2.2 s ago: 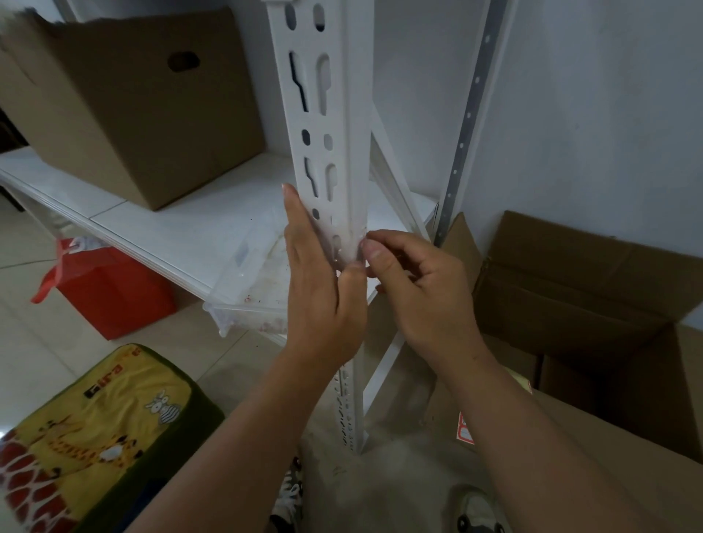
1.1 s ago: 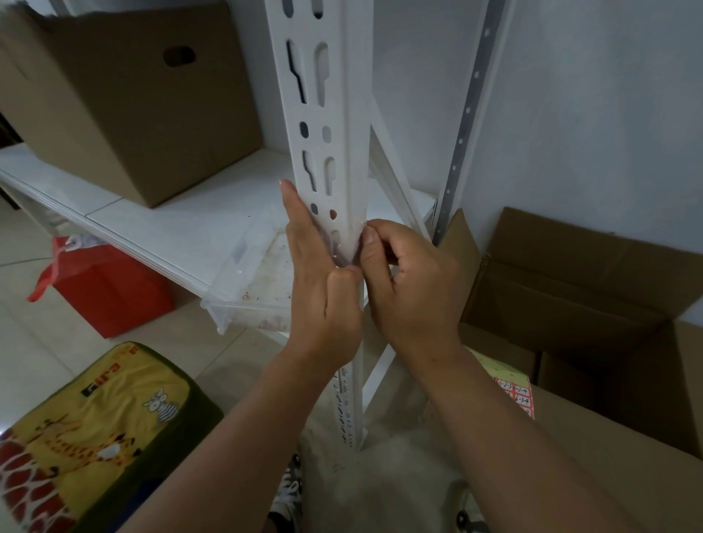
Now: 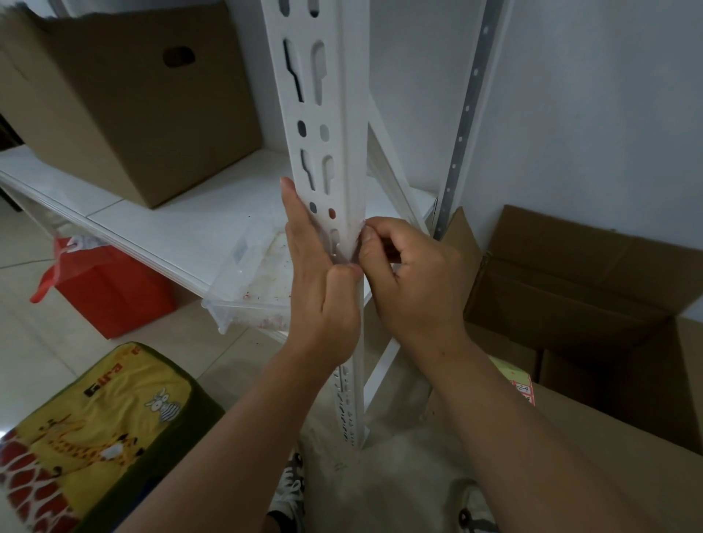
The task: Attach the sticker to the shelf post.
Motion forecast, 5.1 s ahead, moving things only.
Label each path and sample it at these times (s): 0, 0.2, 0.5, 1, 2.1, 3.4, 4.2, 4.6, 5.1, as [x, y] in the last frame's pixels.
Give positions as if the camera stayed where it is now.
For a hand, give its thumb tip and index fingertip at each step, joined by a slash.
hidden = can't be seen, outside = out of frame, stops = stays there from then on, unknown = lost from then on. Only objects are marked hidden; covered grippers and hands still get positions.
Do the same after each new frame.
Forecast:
left hand: [352, 261]/[291, 180] [347, 260]/[293, 184] [349, 261]/[292, 183] [350, 264]/[296, 184] [379, 241]/[389, 237] [286, 248]/[293, 265] [279, 267]/[278, 263] [311, 243]/[315, 247] [312, 212]/[338, 222]
right hand: [371, 228]/[363, 227] [371, 230]/[361, 218] [373, 227]/[362, 225] [372, 224]/[361, 226] [388, 246]/[380, 251] [376, 252]/[366, 273] [381, 248]/[373, 271] [373, 254]/[365, 245] [363, 259]/[366, 232]

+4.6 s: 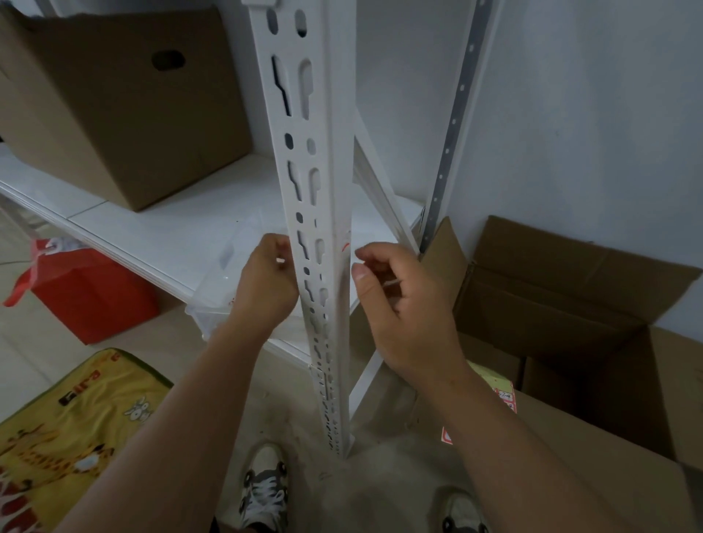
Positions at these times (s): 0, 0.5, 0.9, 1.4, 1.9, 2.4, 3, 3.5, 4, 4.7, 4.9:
left hand: [298, 251]/[302, 255] [298, 223]/[324, 232] [309, 234]/[326, 229] [309, 232]/[326, 225] [314, 225]/[324, 223] [322, 224]/[328, 225] [315, 230]/[323, 236] [307, 235]/[326, 231] stops
right hand: [359, 264]/[352, 255] [349, 269]/[352, 242] [352, 256]/[347, 239] [350, 251]/[345, 240] [349, 248]/[345, 239] [350, 246]/[345, 243] [351, 250]/[345, 249] [351, 252]/[349, 246] [349, 250]/[346, 243] [342, 255]/[345, 247] [337, 251]/[342, 244]

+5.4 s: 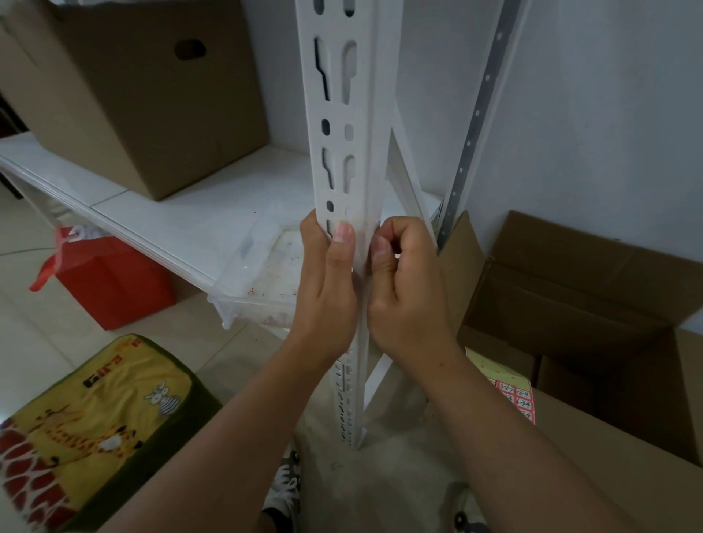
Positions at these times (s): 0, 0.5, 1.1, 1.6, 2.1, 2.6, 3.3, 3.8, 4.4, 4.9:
small red and white sticker: [378, 238] [379, 236] [387, 244] [396, 252] [399, 256] hidden hidden hidden hidden hidden
left hand: [344, 225]/[353, 217] [343, 222]/[357, 218] [342, 225]/[358, 224] [384, 254]/[369, 234] [397, 258]/[394, 252] [362, 236]/[369, 245] [283, 239]/[284, 266] [294, 253]/[293, 281] [376, 225]/[303, 162] [384, 216]/[294, 148]
right hand: [371, 234]/[371, 237] [372, 237]/[375, 230] [372, 251]/[367, 259] [428, 235]/[399, 261] [442, 230]/[398, 261] [441, 232]/[390, 254] [394, 247]/[395, 261] [393, 252]/[371, 253] [373, 245]/[337, 258] [436, 232]/[365, 259]

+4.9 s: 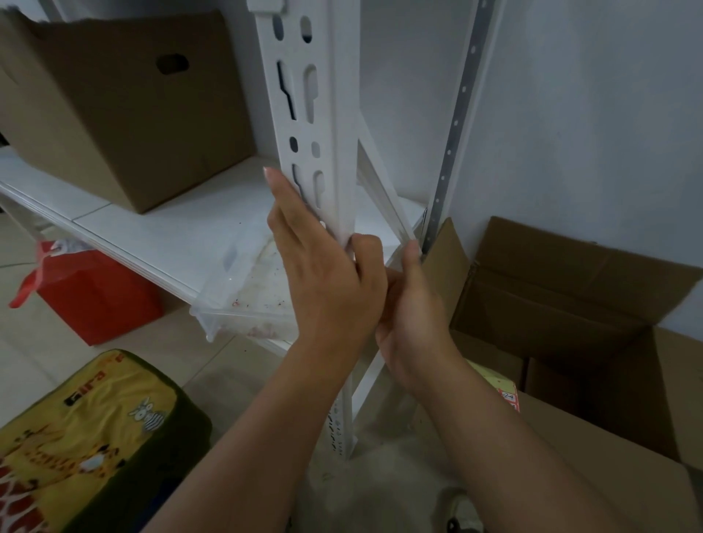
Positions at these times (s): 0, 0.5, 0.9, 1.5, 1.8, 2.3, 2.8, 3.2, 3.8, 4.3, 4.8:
left hand: [357, 228]/[266, 165] [353, 226]/[263, 168] [348, 231]/[263, 170] [349, 232]/[269, 171] [349, 240]/[271, 172] [354, 236]/[272, 174] [354, 239]/[273, 176] [358, 251]/[277, 174] [352, 243]/[278, 188] [359, 227]/[270, 167] [357, 226]/[279, 164]
right hand: [411, 242]/[342, 270] [406, 241]/[334, 275] [403, 241]/[335, 273] [404, 244]/[338, 269] [407, 245]/[336, 273] [407, 244]/[335, 274] [403, 241]/[335, 263] [408, 233]/[340, 233] [404, 249]/[351, 235] [447, 236]/[374, 240] [449, 245]/[375, 245]

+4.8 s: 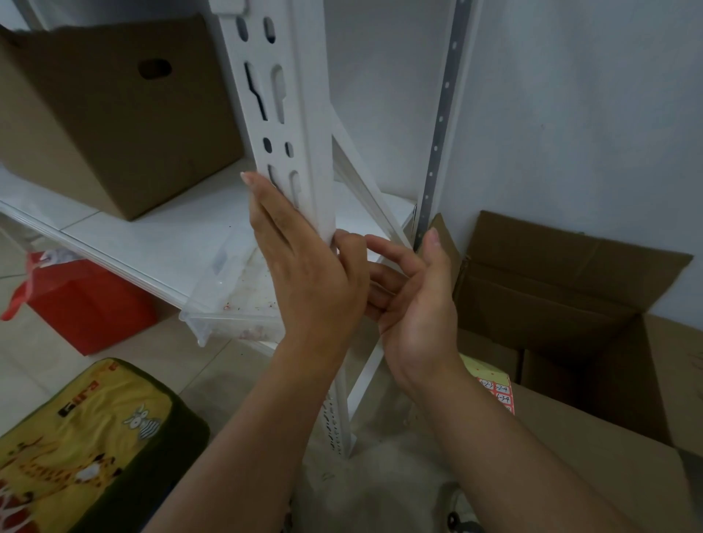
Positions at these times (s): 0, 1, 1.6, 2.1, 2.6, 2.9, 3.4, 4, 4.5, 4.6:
left hand: [338, 224]/[255, 165] [335, 233]/[252, 174] [325, 233]/[248, 175] [326, 248]/[259, 180] [330, 243]/[259, 181] [326, 224]/[265, 182] [324, 233]/[276, 171] [325, 238]/[274, 171] [328, 239]/[277, 170] [331, 241]/[280, 168]
right hand: [428, 240]/[358, 243] [426, 240]/[359, 244] [423, 241]/[359, 244] [426, 241]/[359, 247] [422, 240]/[361, 248] [419, 238]/[359, 247] [396, 243]/[351, 253] [335, 295]/[312, 290] [324, 281]/[352, 245] [331, 279]/[372, 222]

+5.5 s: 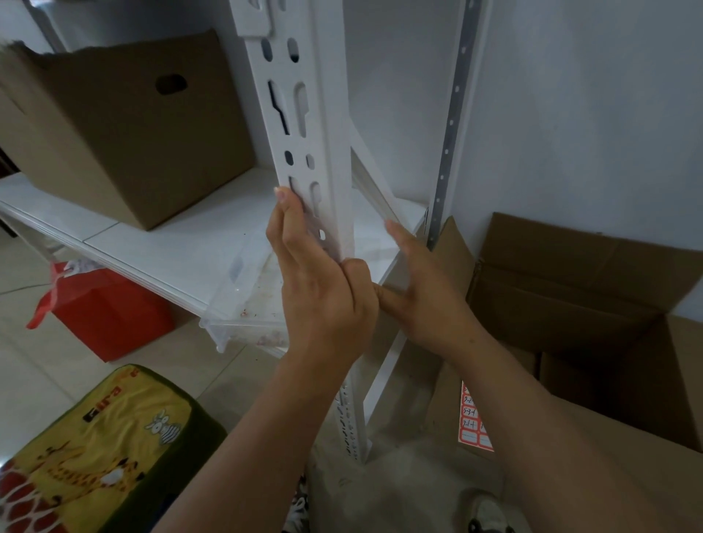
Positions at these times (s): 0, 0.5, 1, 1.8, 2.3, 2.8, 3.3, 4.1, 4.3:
left hand: [346, 248]/[300, 179] [343, 246]/[293, 181] [344, 236]/[290, 185] [344, 240]/[293, 183] [350, 248]/[290, 187] [344, 239]/[296, 185] [343, 238]/[293, 185] [343, 246]/[290, 187] [340, 250]/[285, 191]
right hand: [355, 282]/[381, 216] [371, 245]/[381, 192] [376, 231]/[393, 183] [360, 243]/[383, 187] [358, 251]/[378, 196] [353, 254]/[377, 194] [352, 254]/[376, 194] [362, 252]/[382, 196] [359, 250]/[378, 196]

